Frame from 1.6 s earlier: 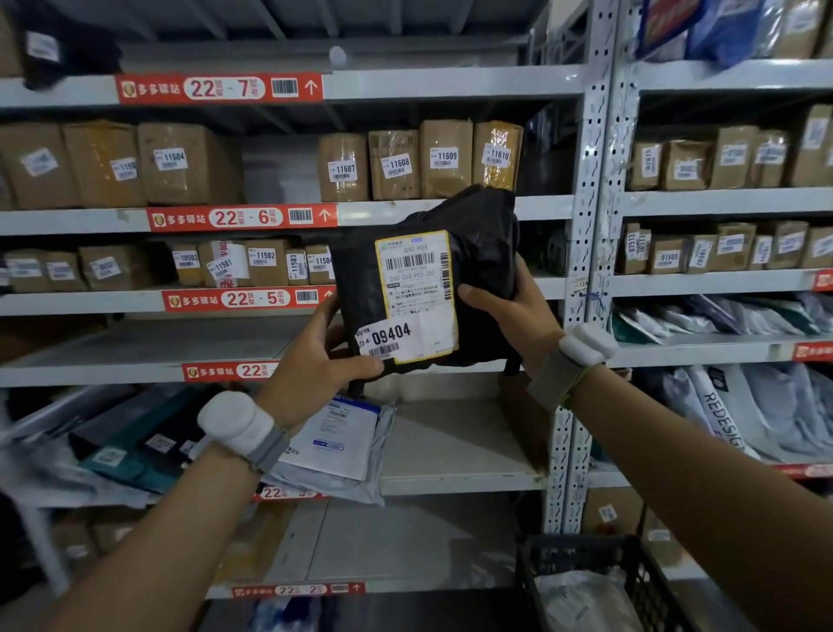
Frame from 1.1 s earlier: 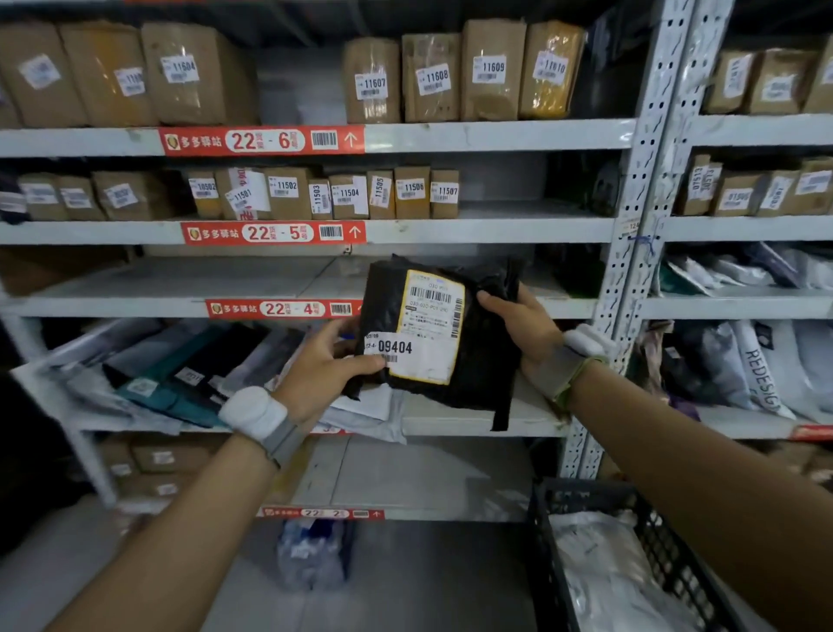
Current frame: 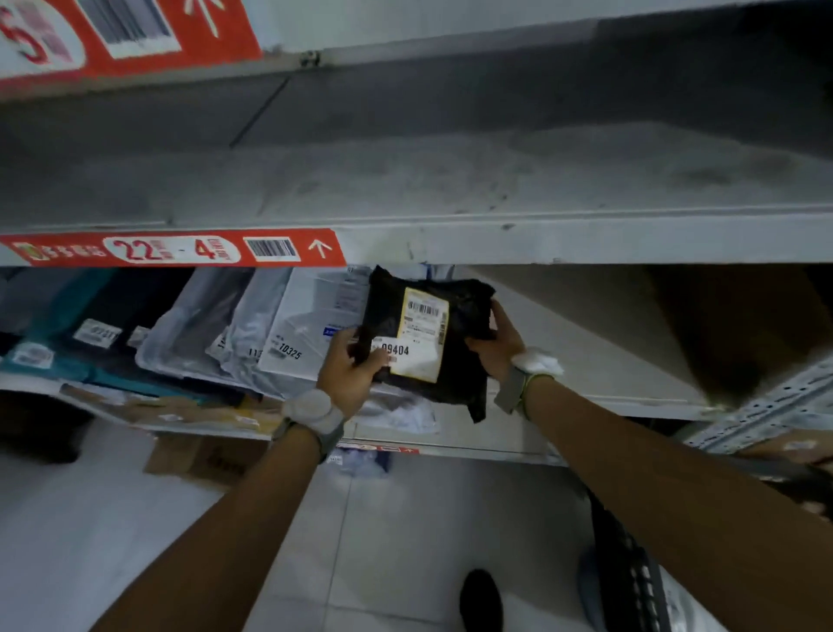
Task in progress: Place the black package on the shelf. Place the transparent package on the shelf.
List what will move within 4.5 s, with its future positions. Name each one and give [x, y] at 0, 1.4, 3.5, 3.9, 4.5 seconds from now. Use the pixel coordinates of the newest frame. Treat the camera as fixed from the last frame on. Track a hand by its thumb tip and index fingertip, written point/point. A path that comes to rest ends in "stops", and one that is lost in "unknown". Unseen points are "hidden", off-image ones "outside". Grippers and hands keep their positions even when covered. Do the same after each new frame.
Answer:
black package with yellow-edged label 09404: [424, 336] [405, 325] stops
translucent white package 11302: outside outside hidden [800, 627] outside
left hand: [388, 356]/[365, 339] [428, 593]/[415, 502] unknown
right hand: [470, 343]/[490, 300] [515, 553]/[525, 482] unknown

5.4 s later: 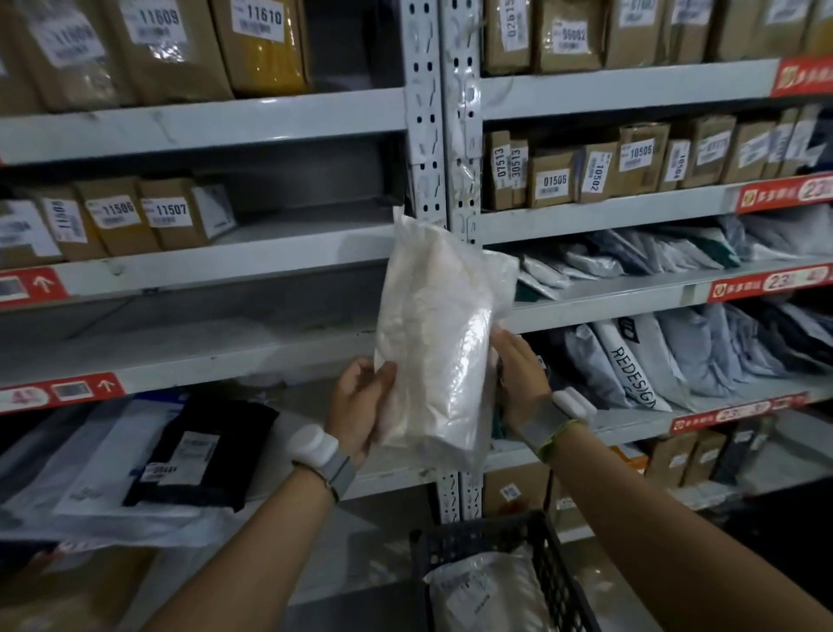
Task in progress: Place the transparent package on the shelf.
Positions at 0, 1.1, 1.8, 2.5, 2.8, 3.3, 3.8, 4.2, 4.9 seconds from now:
black package with yellow-edged label 09404: [204, 451] [204, 451] [204, 451] [204, 451] [204, 451] [204, 451] [185, 460] [150, 455] [139, 451]
translucent white package 11302: [440, 341] [467, 344] [425, 420] [240, 539] [209, 577] [231, 457] [253, 456] [232, 455] [234, 446]
left hand: [392, 364]/[389, 377] [480, 404]/[478, 392] [401, 397]/[406, 409] [230, 520]/[245, 505] [198, 565]/[212, 545] [222, 463]/[228, 447] [176, 468]/[153, 451] [121, 480]/[105, 471] [262, 569]/[261, 561]
right hand: [486, 321]/[480, 328] [541, 337]/[523, 346] [463, 368]/[469, 357] [291, 485]/[321, 490] [262, 532]/[297, 533] [260, 453]/[278, 439] [280, 438]/[296, 426] [258, 456]/[265, 461] [384, 594]/[412, 587]

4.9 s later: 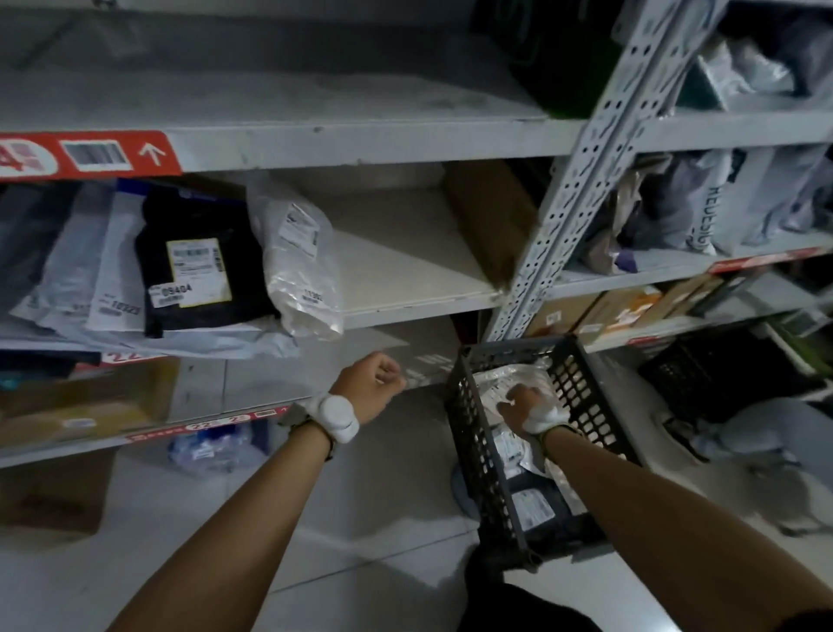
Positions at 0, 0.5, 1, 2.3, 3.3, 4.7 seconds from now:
translucent beige package 11305: [510, 387] [510, 387] [512, 398] [586, 241] [487, 229] [385, 268]
left hand: [403, 381]/[398, 374] [507, 399]/[474, 371] [484, 415]/[460, 373] [563, 263]/[554, 261] [343, 320]/[364, 280] [182, 275]/[130, 273]
right hand: [501, 399]/[515, 393] [562, 426]/[570, 426] [549, 392]/[544, 401] [733, 56]/[662, 110] [586, 165]/[532, 178] [388, 229]/[408, 217]

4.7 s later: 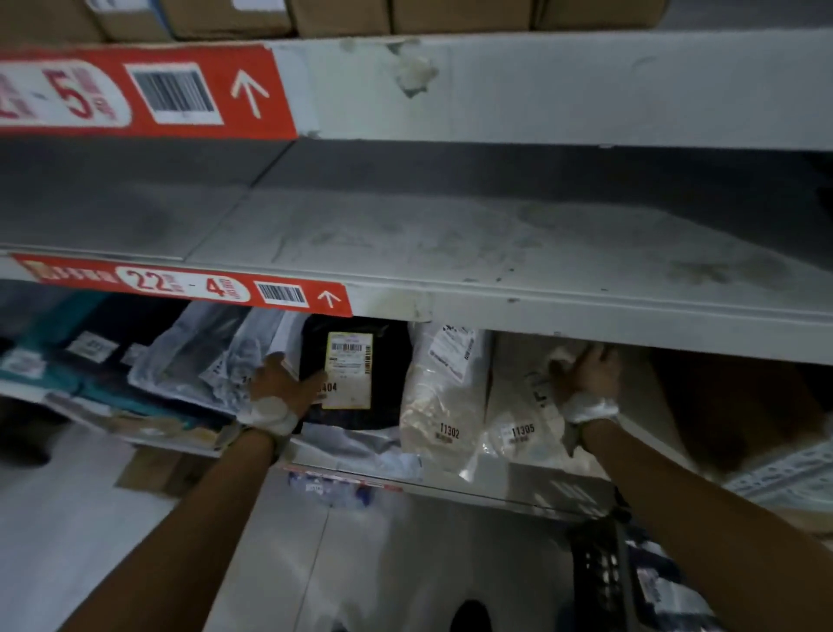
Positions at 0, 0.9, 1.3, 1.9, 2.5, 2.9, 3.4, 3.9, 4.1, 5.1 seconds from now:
black package with yellow-edged label 09404: [355, 370] [390, 367] [338, 354] [273, 339] [296, 346] [278, 335] [260, 336] [272, 338] stops
translucent white package 11302: [445, 394] [445, 394] [445, 394] [445, 394] [449, 380] [312, 363] [324, 366] [334, 368] [335, 365] [338, 345]
translucent beige package 11305: [540, 401] [585, 403] [585, 403] [585, 403] [585, 403] [585, 403] [579, 406] [580, 392] [546, 389] [490, 409]
white and blue mailer 10325: [289, 341] [289, 341] [291, 356] [178, 337] stops
light grey plastic mailer: [250, 352] [260, 337] [267, 386] [165, 377] [123, 333] stops
translucent dark grey mailer: [189, 352] [176, 349] [191, 351] [83, 350] [87, 355] [87, 355] [87, 355] hidden hidden hidden
left hand: [328, 375]/[288, 358] [281, 353]/[224, 328] [298, 341]/[282, 342] [167, 303]/[115, 282] [277, 359]/[274, 309] [279, 352]/[279, 308] [348, 352]/[341, 340] [348, 361]/[343, 335] [351, 360]/[342, 333] [463, 363]/[458, 367]
right hand: [557, 359]/[587, 346] [370, 383]/[398, 344] unknown

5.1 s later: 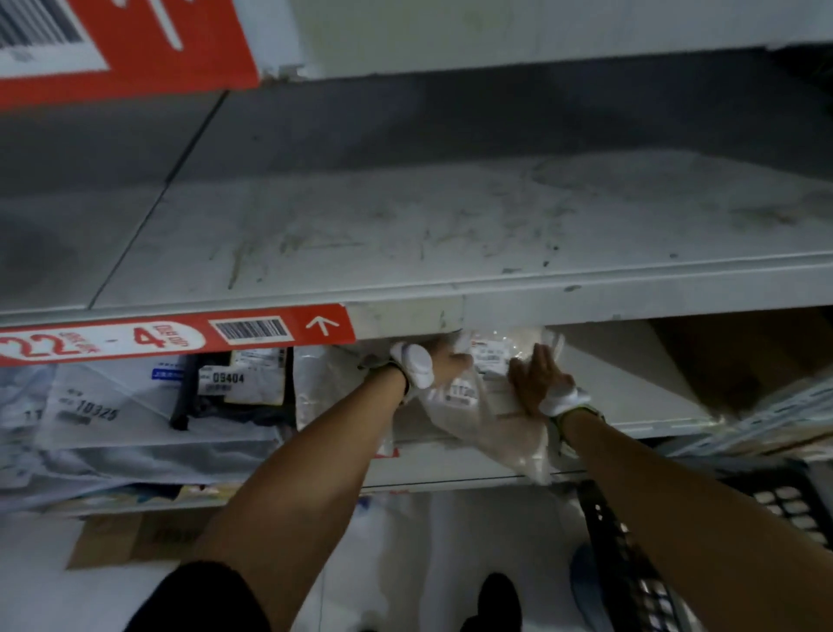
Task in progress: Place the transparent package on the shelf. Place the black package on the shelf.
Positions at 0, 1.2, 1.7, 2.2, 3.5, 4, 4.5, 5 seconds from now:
translucent beige package 11305: [497, 397] [377, 391] [377, 391] [377, 391] [377, 391] [377, 391] [377, 391] hidden
left hand: [464, 356]/[456, 360] [557, 509]/[555, 479] outside/[684, 560] outside/[673, 555] outside unknown
right hand: [518, 364]/[536, 347] [680, 577]/[668, 538] outside outside outside unknown

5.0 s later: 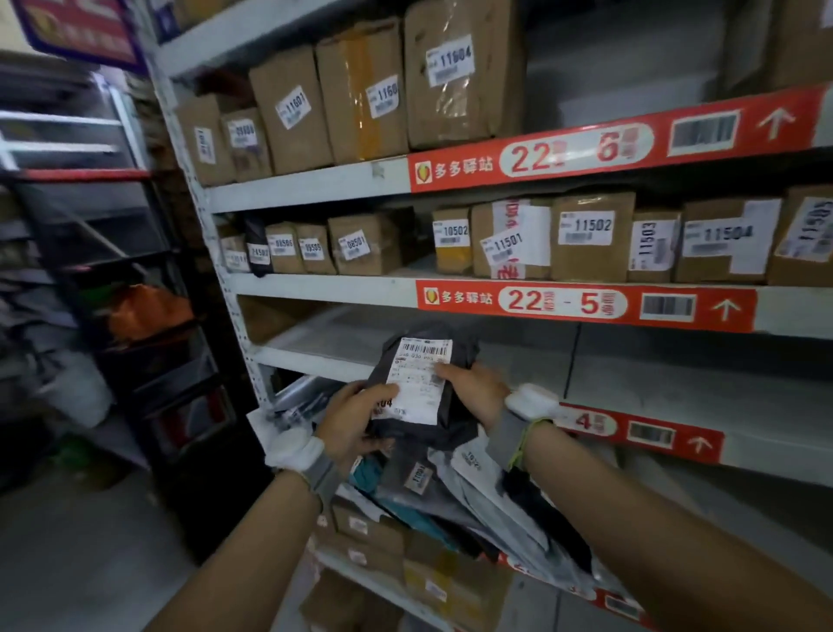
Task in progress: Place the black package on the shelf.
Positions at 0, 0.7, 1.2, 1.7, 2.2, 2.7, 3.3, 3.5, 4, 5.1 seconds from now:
black package with white label 03404: [423, 384] [298, 333] [271, 328] [270, 325] [265, 327] [263, 326] [265, 328] [262, 326] [264, 328] hidden
left hand: [398, 388]/[393, 390] [285, 331]/[268, 330] [237, 324]/[235, 332] [231, 315]/[232, 316] [242, 317]/[228, 314] [265, 330]/[242, 325] [242, 314]/[235, 325] [236, 315]/[230, 324] [282, 370]/[270, 374] outside
right hand: [438, 366]/[439, 365] [281, 360]/[310, 312] [274, 344]/[299, 324] [278, 337]/[289, 324] [257, 342]/[292, 326] [253, 343]/[280, 309] [267, 335]/[280, 320] [281, 331]/[287, 321] [293, 348]/[302, 338] outside

